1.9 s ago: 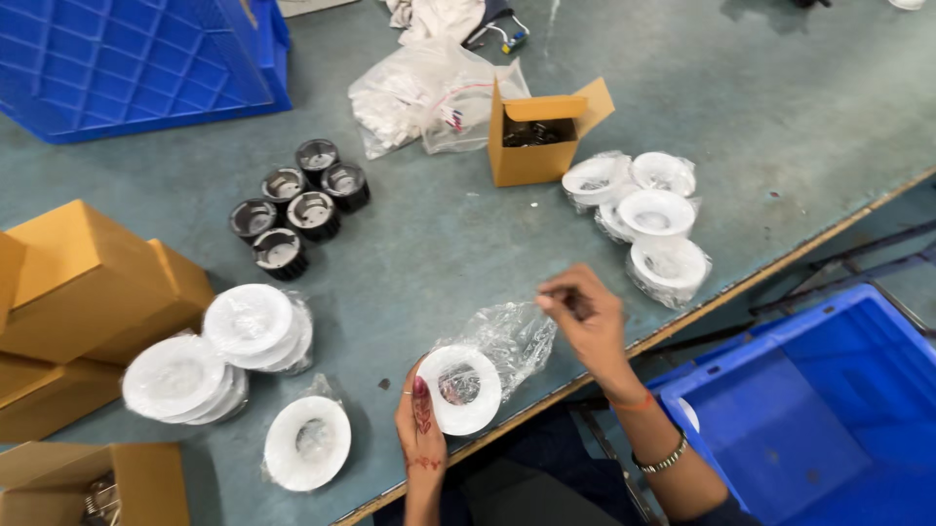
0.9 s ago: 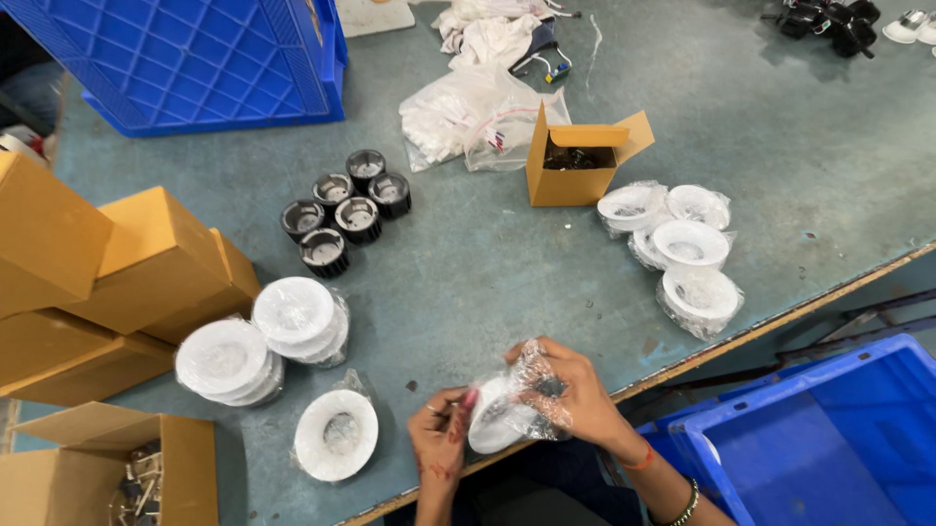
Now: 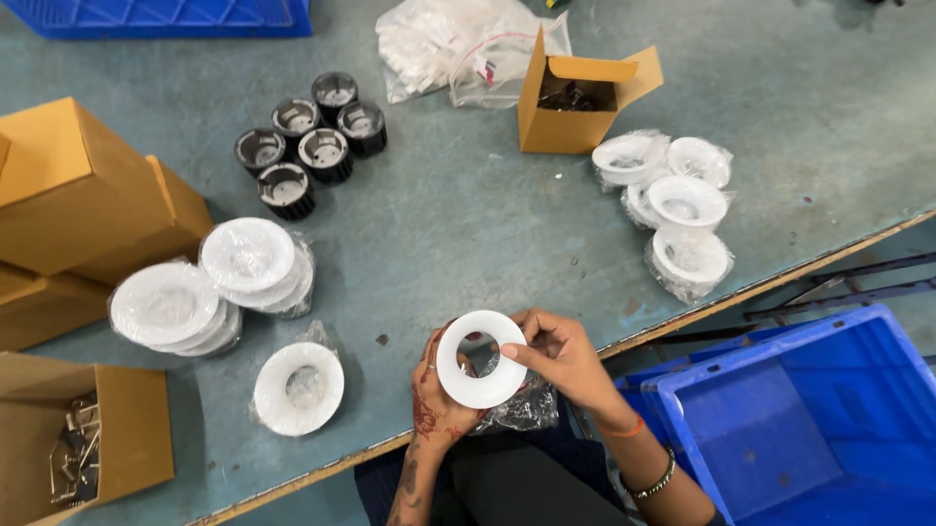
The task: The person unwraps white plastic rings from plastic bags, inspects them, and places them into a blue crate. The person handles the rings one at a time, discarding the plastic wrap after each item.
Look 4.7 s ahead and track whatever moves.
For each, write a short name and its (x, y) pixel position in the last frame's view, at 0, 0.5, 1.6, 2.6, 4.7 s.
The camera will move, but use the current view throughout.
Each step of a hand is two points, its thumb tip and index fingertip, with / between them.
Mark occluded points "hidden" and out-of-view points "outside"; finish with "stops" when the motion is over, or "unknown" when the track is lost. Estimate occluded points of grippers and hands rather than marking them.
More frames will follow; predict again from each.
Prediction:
white plastic ring: (481, 358) (487, 370) (481, 357) (471, 335) (726, 401)
clear plastic bag: (522, 406) (522, 406) (522, 406) (522, 406) (521, 328)
left hand: (503, 378)/(470, 320) (514, 397)/(468, 322) (505, 382)/(453, 315) (475, 361)/(440, 324) (448, 351)/(432, 309)
right hand: (504, 349)/(519, 352) (521, 294)/(514, 324) (503, 354)/(515, 345) (447, 431)/(431, 376) (780, 387)/(776, 373)

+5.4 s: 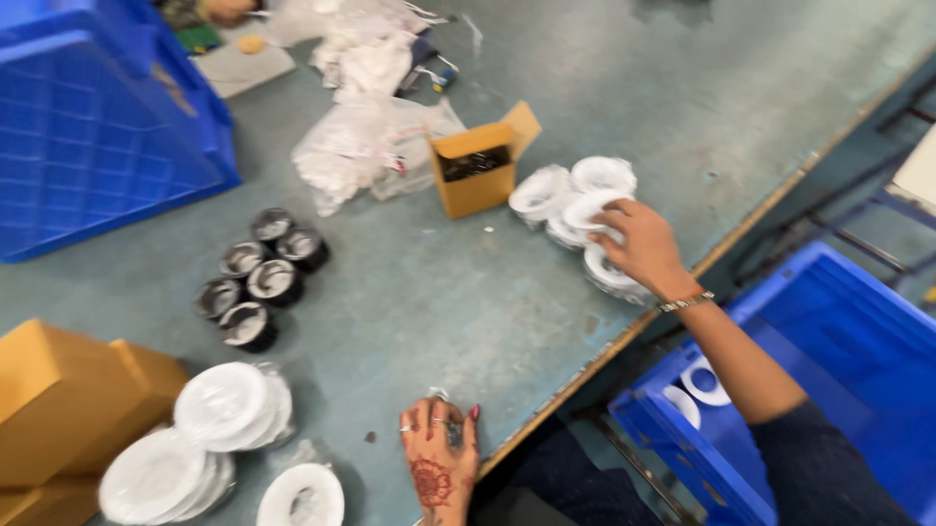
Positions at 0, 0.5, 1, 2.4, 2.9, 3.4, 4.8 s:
white plastic ring: (595, 213) (454, 398) (437, 412) (438, 421) (494, 376) (465, 405) (482, 445)
clear plastic bag: (595, 216) (467, 422) (440, 435) (448, 432) (418, 431) (472, 465) (472, 465)
left hand: (470, 412)/(456, 414) (454, 418)/(441, 395) (430, 427)/(422, 410) (404, 442)/(420, 420) (389, 431)/(405, 420) (476, 462)/(453, 407) (485, 499)/(462, 407)
right hand: (587, 235)/(590, 217) (475, 363)/(458, 376) (443, 416)/(439, 386) (502, 392)/(471, 384) (518, 364)/(506, 364) (510, 411)/(484, 405) (426, 413)/(456, 402)

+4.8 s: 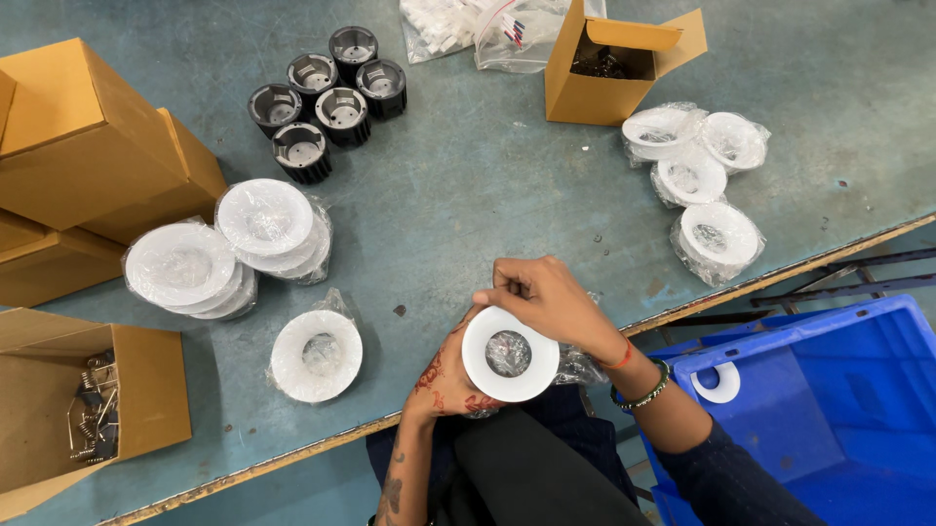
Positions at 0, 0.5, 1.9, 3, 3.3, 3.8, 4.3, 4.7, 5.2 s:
white plastic ring: (510, 352) (506, 349) (498, 341) (516, 328) (501, 343) (466, 323) (460, 306) (449, 307) (470, 311)
left hand: (515, 400)/(513, 310) (516, 404)/(507, 308) (525, 378)/(497, 305) (513, 401)/(494, 332) (525, 367)/(491, 301) (515, 345)/(462, 288) (513, 319)/(442, 280) (504, 330)/(462, 292) (515, 323)/(445, 277)
right hand: (481, 301)/(512, 302) (497, 319)/(490, 297) (508, 312)/(498, 299) (418, 430)/(381, 390) (429, 261)/(424, 241) (518, 241)/(503, 233) (515, 260)/(504, 256) (518, 262)/(509, 259) (520, 268)/(513, 261)

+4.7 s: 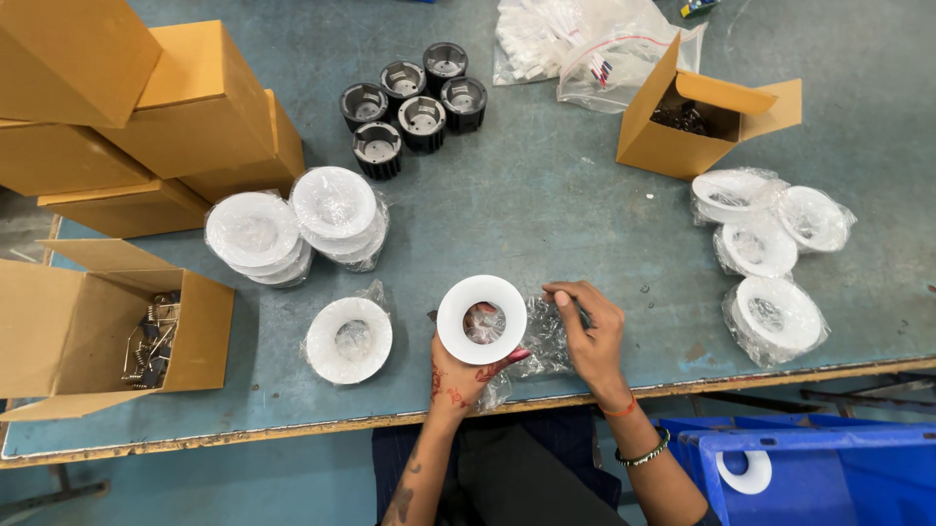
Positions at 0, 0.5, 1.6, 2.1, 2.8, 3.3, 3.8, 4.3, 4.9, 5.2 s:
white plastic ring: (481, 319) (500, 327) (506, 329) (514, 333) (522, 335) (517, 316) (520, 323) (525, 343) (531, 350) (533, 351)
left hand: (529, 354)/(496, 307) (541, 350)/(483, 290) (550, 357)/(511, 321) (551, 358)/(501, 301) (542, 356)/(501, 297) (534, 350)/(489, 294) (527, 362)/(497, 299) (538, 371)/(512, 305) (537, 381)/(520, 307) (535, 385)/(521, 308)
right hand: (557, 291)/(549, 287) (558, 297)/(553, 290) (560, 317)/(546, 299) (556, 319)/(547, 299) (527, 311)/(528, 305) (549, 307)/(553, 315) (552, 301)/(542, 301) (546, 309)/(541, 304) (543, 313)/(550, 314) (543, 313)/(552, 315)

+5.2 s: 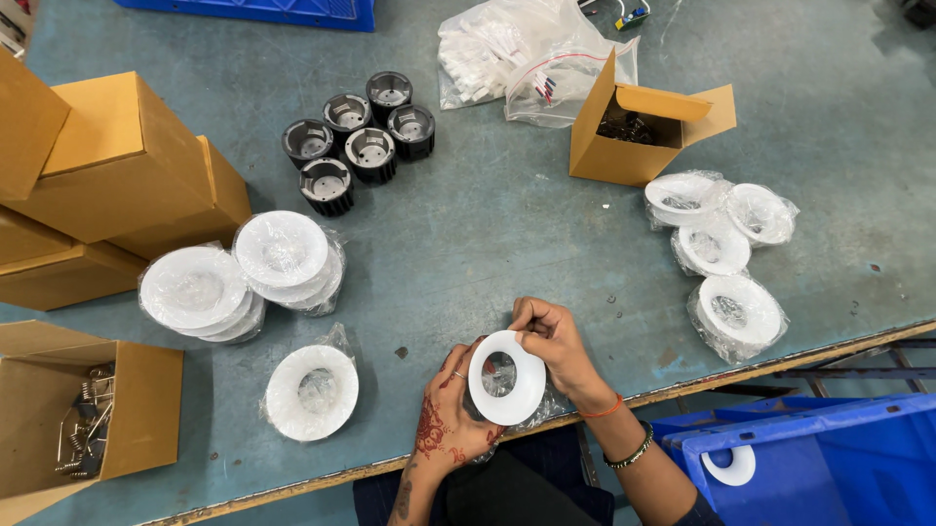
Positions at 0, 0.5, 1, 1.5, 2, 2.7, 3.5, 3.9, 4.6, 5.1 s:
white plastic ring: (506, 377) (507, 378) (509, 379) (509, 379) (509, 379) (508, 382) (504, 377) (501, 359) (559, 300) (636, 343)
clear plastic bag: (541, 409) (541, 409) (541, 409) (541, 409) (541, 409) (541, 409) (541, 409) (541, 409) (513, 376) (530, 358)
left hand: (512, 413)/(489, 335) (511, 414)/(492, 338) (515, 415)/(491, 336) (517, 414)/(494, 338) (518, 417)/(495, 338) (517, 415)/(495, 340) (504, 413)/(490, 337) (501, 398)/(482, 330) (491, 371)/(462, 326) (568, 407)/(549, 374)
right hand: (513, 336)/(522, 338) (513, 338)/(525, 340) (514, 339)/(524, 340) (515, 340)/(526, 339) (516, 340)/(527, 340) (503, 347)/(523, 343) (518, 316)/(520, 342) (543, 321)/(542, 349) (581, 294)/(582, 286) (661, 329)/(662, 325)

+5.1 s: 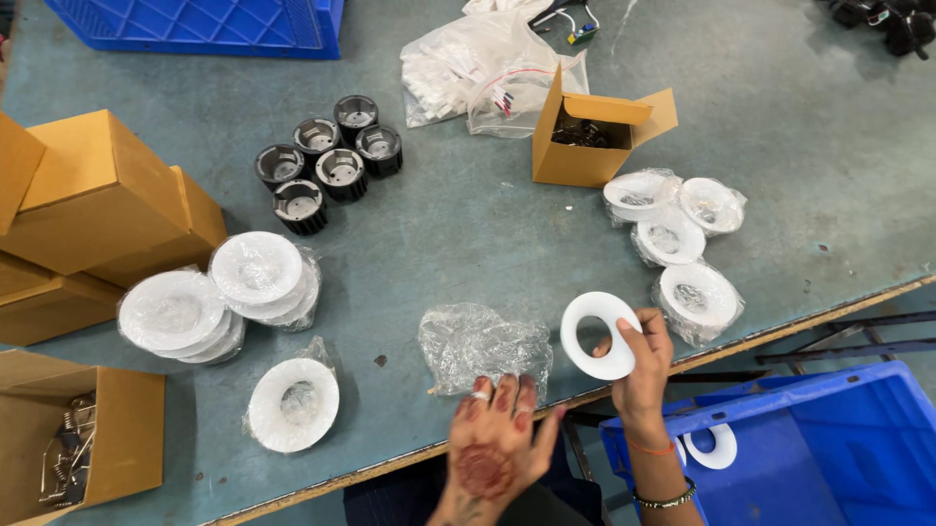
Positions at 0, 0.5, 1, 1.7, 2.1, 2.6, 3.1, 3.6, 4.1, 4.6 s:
white plastic ring: (601, 335) (562, 403) (557, 404) (549, 412) (531, 387) (509, 366) (507, 365) (461, 370) (461, 365) (479, 356)
clear plastic bag: (484, 349) (492, 329) (495, 345) (505, 358) (492, 368) (465, 358) (460, 367) (447, 392) (450, 390) (465, 383)
left hand: (537, 400)/(517, 370) (506, 378)/(489, 355) (504, 396)/(512, 374) (484, 424)/(519, 363) (492, 416)/(490, 410) (498, 421)/(488, 418) (468, 405)/(457, 413) (485, 420)/(472, 409) (510, 433)/(488, 391) (474, 413)/(476, 396)
right hand: (622, 319)/(624, 315) (556, 372)/(542, 309) (549, 368)/(527, 339) (537, 367)/(516, 358) (540, 354)/(536, 356) (539, 355)/(545, 330) (528, 350)/(520, 339) (508, 396)/(505, 365) (519, 373)/(522, 361) (497, 428)/(492, 389)

